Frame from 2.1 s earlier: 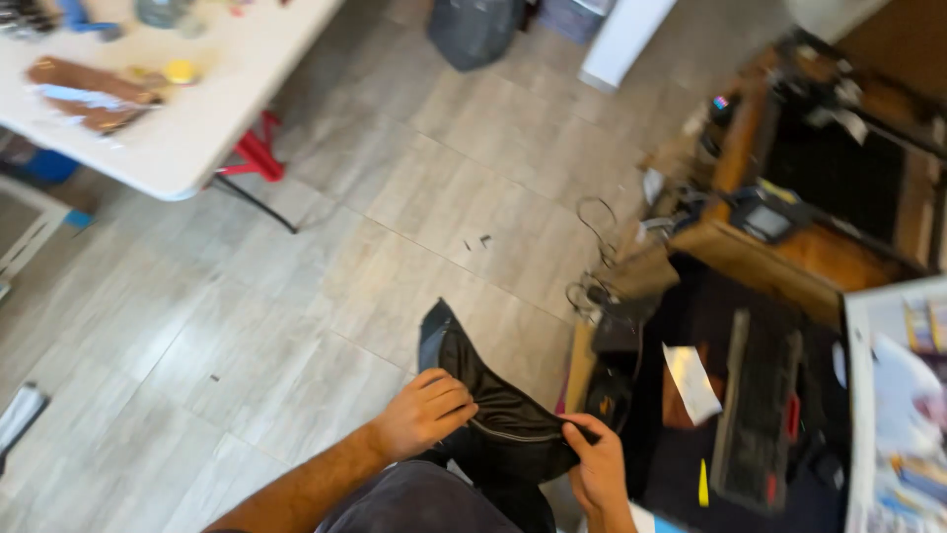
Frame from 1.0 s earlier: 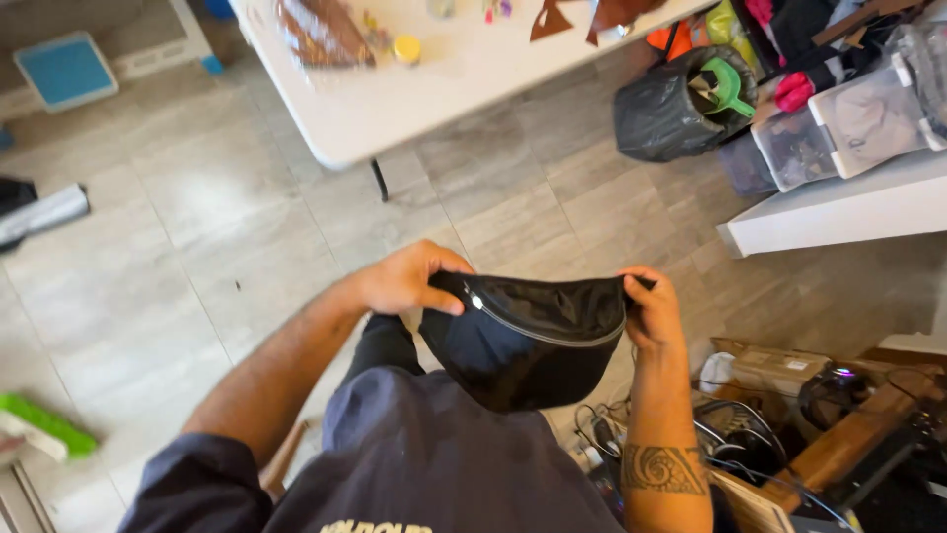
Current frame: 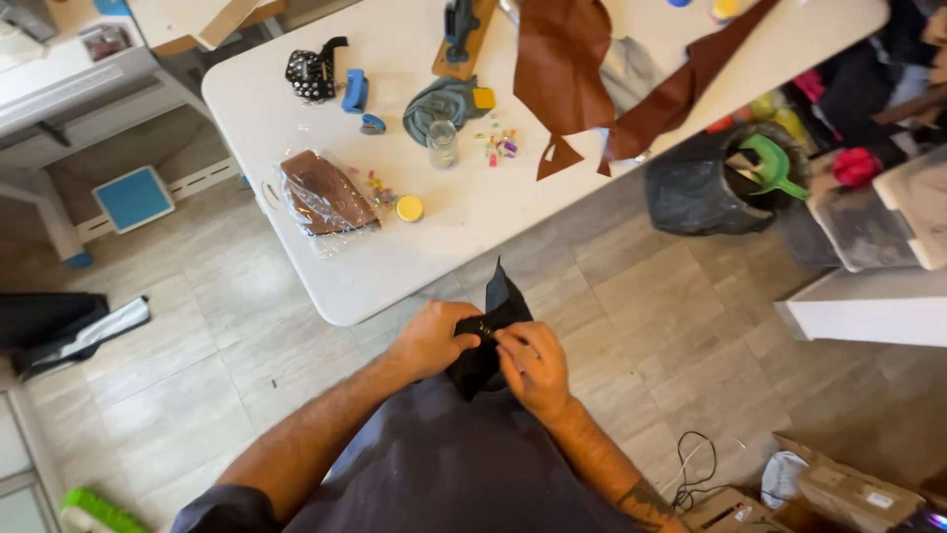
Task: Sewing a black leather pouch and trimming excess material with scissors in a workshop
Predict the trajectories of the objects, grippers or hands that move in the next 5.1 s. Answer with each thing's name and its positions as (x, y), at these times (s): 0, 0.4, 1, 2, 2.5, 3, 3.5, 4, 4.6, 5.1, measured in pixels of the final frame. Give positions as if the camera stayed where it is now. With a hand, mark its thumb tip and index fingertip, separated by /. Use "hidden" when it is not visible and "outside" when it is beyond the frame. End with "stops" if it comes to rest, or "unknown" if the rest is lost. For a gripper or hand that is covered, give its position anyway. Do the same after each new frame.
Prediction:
black leather zip pouch: (491, 329) (524, 279) (528, 222) (576, 61) stops
small black leather piece: hidden hidden hidden outside outside outside (649, 55) (622, 237) (421, 265) (251, 414)
left hand: (479, 338)/(483, 317) (491, 276)/(497, 258) (437, 246)/(440, 225) (530, 229)/(520, 222) unknown
right hand: (501, 341)/(497, 329) (567, 256)/(543, 259) (600, 193)/(595, 201) (704, 112)/(705, 109) outside outside (663, 46)/(659, 50) (632, 212)/(625, 215) (440, 250)/(442, 248) (252, 382)/(254, 383)

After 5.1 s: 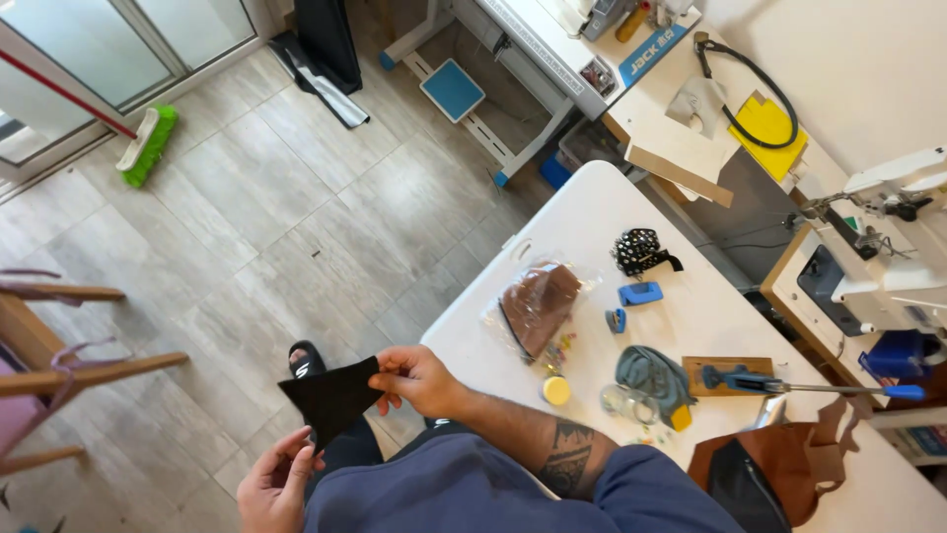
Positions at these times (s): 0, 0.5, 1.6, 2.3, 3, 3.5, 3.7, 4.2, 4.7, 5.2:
small black leather piece: (334, 395) (348, 185) outside outside outside outside outside outside outside outside
left hand: (306, 446)/(307, 429) (166, 237)/(177, 231) outside outside outside outside outside outside outside outside
right hand: (369, 381)/(369, 383) (365, 200)/(377, 208) outside outside outside outside outside outside outside outside

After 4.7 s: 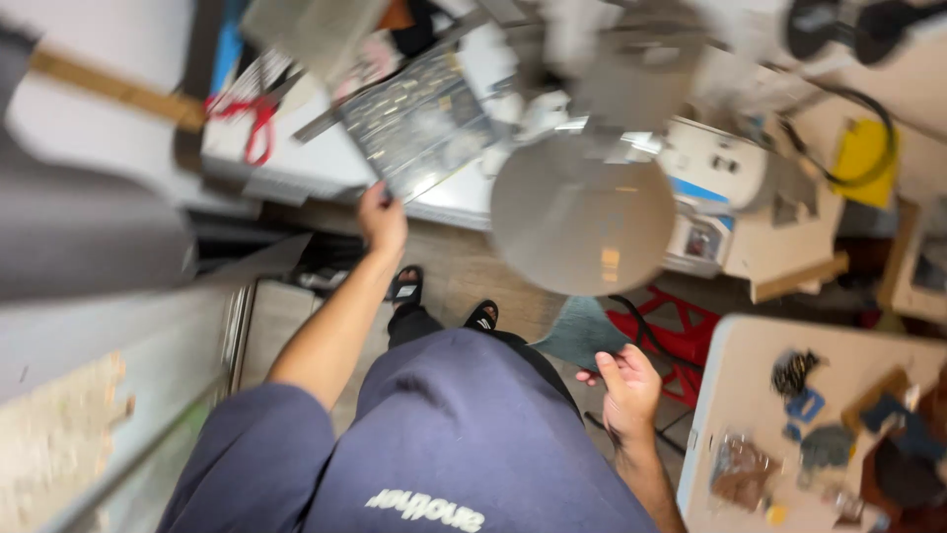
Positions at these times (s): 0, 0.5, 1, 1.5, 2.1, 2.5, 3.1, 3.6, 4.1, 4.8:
small black leather piece: (579, 335) (641, 310) (687, 301) (668, 252) (664, 231) (688, 231) (698, 247) (709, 258) stops
clear plastic bag of metal hardware: (763, 100) (763, 100) (763, 100) (763, 100) (778, 88) (783, 106) (795, 148) (830, 154) (779, 158) (784, 164)
left hand: (397, 194)/(384, 178) (581, 298)/(586, 279) (688, 300)/(682, 301) (671, 253)/(662, 257) (668, 234)/(660, 228) (692, 234)/(685, 228) (702, 250)/(696, 244) (714, 260)/(705, 252) (703, 263)/(695, 254) (707, 258)/(700, 251)
right hand: (600, 353)/(601, 353) (659, 328)/(661, 339) (766, 293)/(758, 297) (789, 114)/(792, 88) (787, 106)/(783, 111) (780, 155)/(784, 151) (808, 189)/(807, 185) (843, 193)/(846, 187) (798, 161)/(810, 156) (814, 166)/(810, 181)

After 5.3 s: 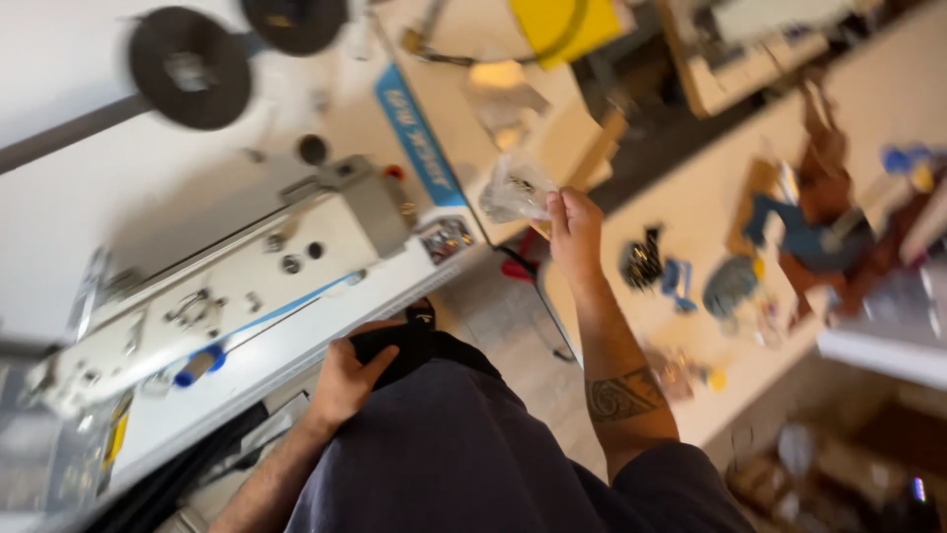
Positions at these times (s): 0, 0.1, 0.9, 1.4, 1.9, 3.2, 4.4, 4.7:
small black leather piece: (394, 349) (420, 348) hidden hidden hidden hidden (648, 314) (671, 338)
clear plastic bag of metal hardware: (516, 191) (546, 223) (676, 332) (637, 331) (631, 329) (649, 326) stops
small metal D-rings: hidden hidden hidden hidden hidden (671, 348) (702, 357) (723, 400)
left hand: (397, 342)/(401, 326) (422, 340)/(428, 324) (683, 351)/(692, 339) (625, 322)/(636, 316) (625, 329)/(639, 321) (641, 320)/(636, 319) (651, 313)/(651, 306) (674, 338)/(673, 330)
right hand: (545, 194)/(546, 215) (593, 229)/(581, 249) (691, 351)/(688, 358) (659, 347)/(653, 335) (644, 342)/(635, 329) (671, 344)/(677, 346) (706, 360)/(707, 364) (733, 404)/(726, 408)

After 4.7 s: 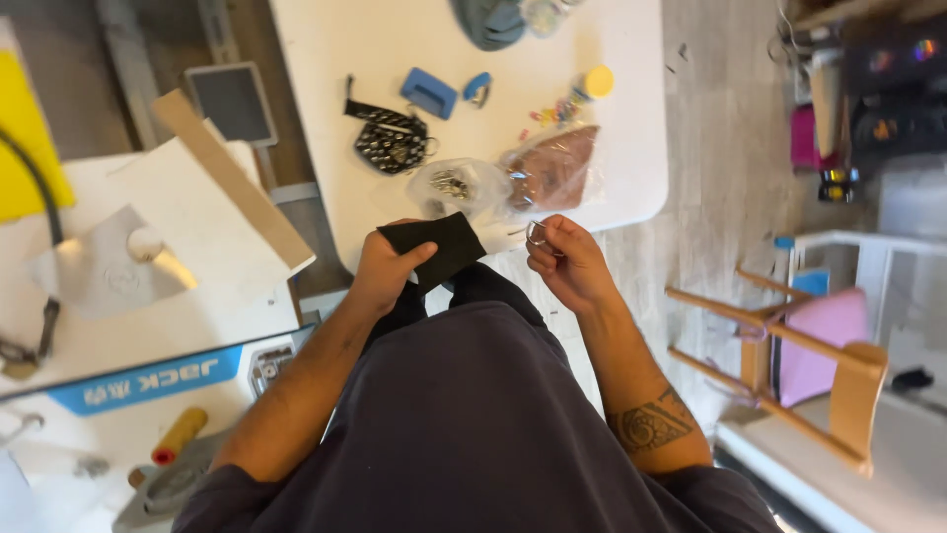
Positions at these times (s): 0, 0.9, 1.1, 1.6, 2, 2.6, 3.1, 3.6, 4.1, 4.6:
small black leather piece: (436, 246) (597, 235) (597, 228) (530, 272) (510, 304) (655, 294) (813, 288) (864, 223) (894, 31) outside
small metal D-rings: (534, 234) (682, 217) hidden hidden hidden (739, 330) (886, 326) (921, 219) outside outside
left hand: (437, 246)/(431, 232) (610, 227)/(602, 220) (603, 222)/(592, 210) (529, 271)/(521, 264) (509, 304)/(501, 285) (670, 294)/(665, 278) (837, 287)/(829, 274) (883, 217)/(872, 211) (904, 19)/(895, 16) outside
right hand: (544, 225)/(547, 233) (672, 209)/(684, 219) (673, 190)/(680, 198) (594, 238)/(600, 243) (575, 300)/(580, 308) (726, 306)/(724, 314) (885, 302)/(871, 310) (910, 243)/(882, 252) outside/(938, 96) outside

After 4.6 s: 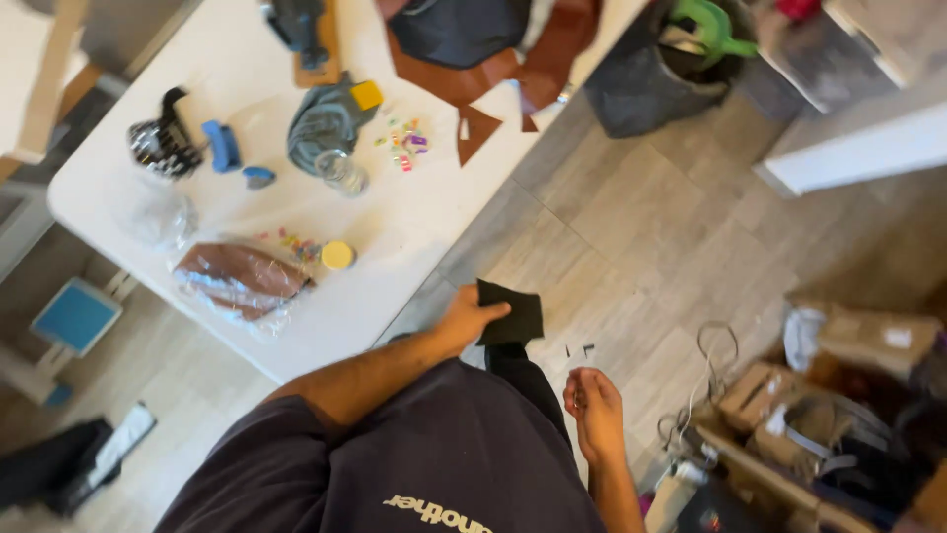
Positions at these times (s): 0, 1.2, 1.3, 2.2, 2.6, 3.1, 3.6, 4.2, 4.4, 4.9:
small black leather piece: (509, 314) (381, 235) (386, 235) (450, 218) (402, 230) (402, 230) (402, 230) hidden hidden hidden
small metal D-rings: (577, 394) (493, 124) (478, 100) (455, 82) (455, 82) (455, 82) hidden hidden hidden hidden
left hand: (510, 307)/(511, 301) (377, 225)/(374, 229) (381, 227)/(377, 232) (444, 212)/(436, 215) (431, 264)/(417, 274) (458, 341)/(453, 342) (421, 446)/(417, 437) outside outside outside
right hand: (584, 369)/(570, 378) (493, 123)/(485, 122) (480, 97)/(471, 98) (456, 192)/(454, 194) (425, 194)/(410, 175) (436, 246)/(429, 244) (398, 378)/(387, 374) (274, 452)/(277, 444) (188, 510)/(191, 504) (108, 479)/(113, 468)

